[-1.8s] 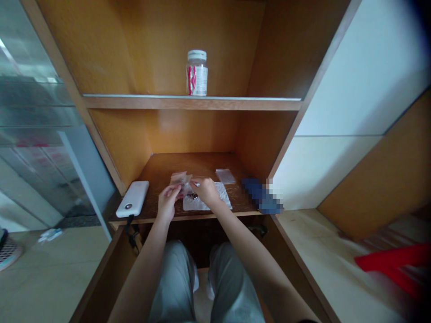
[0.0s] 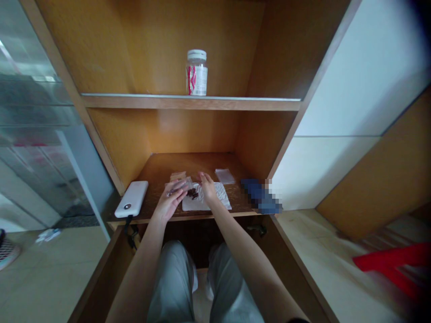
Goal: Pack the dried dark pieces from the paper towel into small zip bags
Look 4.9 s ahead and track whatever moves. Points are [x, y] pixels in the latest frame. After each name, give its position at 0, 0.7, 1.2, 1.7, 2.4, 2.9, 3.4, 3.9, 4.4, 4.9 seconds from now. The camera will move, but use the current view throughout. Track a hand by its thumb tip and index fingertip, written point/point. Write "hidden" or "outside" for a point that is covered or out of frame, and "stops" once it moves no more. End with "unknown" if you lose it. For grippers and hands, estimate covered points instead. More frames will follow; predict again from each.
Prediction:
small clear zip bag: [179, 187] [186, 187] [190, 184] [186, 184] [184, 181] [187, 182] [191, 190] [189, 188] [186, 193] [186, 194]
left hand: [181, 192]/[179, 182] [190, 192]/[186, 182] [194, 191]/[191, 180] [189, 189]/[185, 178] [183, 190]/[181, 181] [180, 187]/[180, 182] [185, 190]/[185, 187] [184, 189]/[184, 185] [184, 188]/[184, 188] [181, 187]/[182, 186]
right hand: [201, 174]/[196, 172] [207, 175]/[196, 175] [208, 174]/[195, 176] [201, 178]/[195, 179] [199, 179]/[198, 181] [200, 178]/[199, 180] [199, 179]/[197, 178] [199, 180]/[197, 179] [192, 185]/[190, 188] [193, 183]/[190, 185]

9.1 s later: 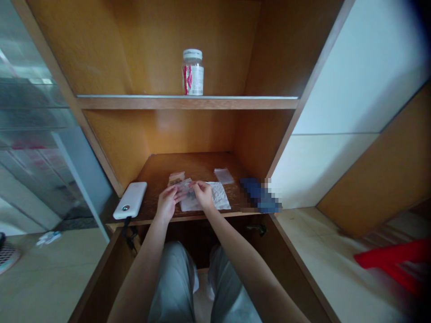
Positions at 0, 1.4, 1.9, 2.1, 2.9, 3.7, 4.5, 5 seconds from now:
small clear zip bag: [186, 193] hidden [221, 173] stops
small clear zip bag: hidden [176, 179] [176, 179] [176, 179] [176, 179] [177, 180] [178, 176] [181, 187]
left hand: [179, 187]/[180, 186] [183, 188]/[184, 190] [183, 189]/[184, 190] [183, 189]/[184, 190] [178, 185]/[178, 182] [182, 182]/[182, 181] [166, 174]/[165, 173] [177, 190]/[168, 181]

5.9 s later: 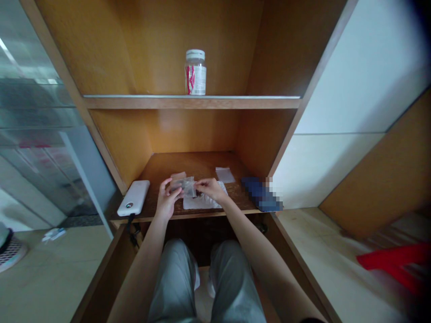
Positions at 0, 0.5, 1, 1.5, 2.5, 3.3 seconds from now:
left hand: [180, 190]/[173, 180] [183, 191]/[183, 190] [183, 192]/[183, 192] [182, 189]/[181, 190] [177, 188]/[177, 188] [185, 196]/[181, 178]
right hand: [194, 186]/[193, 189] [189, 188]/[187, 190] [187, 191]/[185, 193] [194, 185]/[194, 186] [190, 182]/[191, 183] [189, 185]/[191, 189]

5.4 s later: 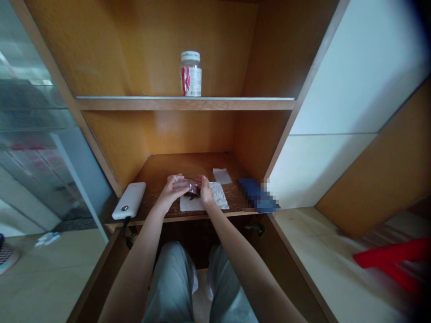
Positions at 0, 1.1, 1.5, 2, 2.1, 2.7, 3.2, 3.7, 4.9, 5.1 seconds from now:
small clear zip bag: [185, 186] [180, 183] [181, 183] [186, 191] [187, 193] [186, 189] [184, 196] [184, 198] stops
left hand: [188, 190]/[185, 178] [179, 192]/[178, 183] [178, 192]/[177, 184] [180, 192]/[179, 186] [182, 194]/[181, 187] [180, 192]/[180, 186] [181, 192]/[182, 190] stops
right hand: [205, 177]/[197, 176] [194, 184]/[193, 185] [196, 182]/[194, 183] [197, 181]/[193, 181] [197, 181]/[194, 180] [191, 187]/[190, 190] [188, 189]/[188, 192] [188, 188]/[186, 190] [186, 191]/[185, 192] [186, 192]/[185, 192]

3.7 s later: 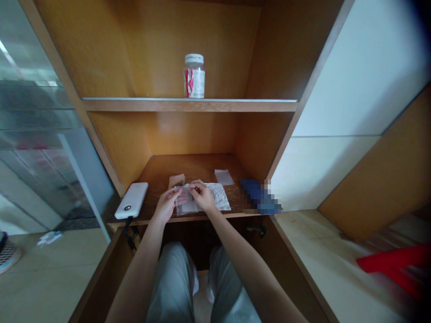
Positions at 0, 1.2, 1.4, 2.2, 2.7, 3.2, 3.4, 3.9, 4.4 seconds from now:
small clear zip bag: [187, 198] [186, 202] [186, 202] [186, 201] [186, 198] [186, 198] [186, 198] [184, 196] [189, 183]
right hand: [191, 188]/[189, 190] [188, 191]/[187, 192] [188, 192]/[187, 193] [189, 191]/[187, 191] [191, 187]/[189, 190] [191, 187]/[189, 190] [191, 187]/[189, 190] [194, 185]/[191, 186] [196, 184]/[195, 179]

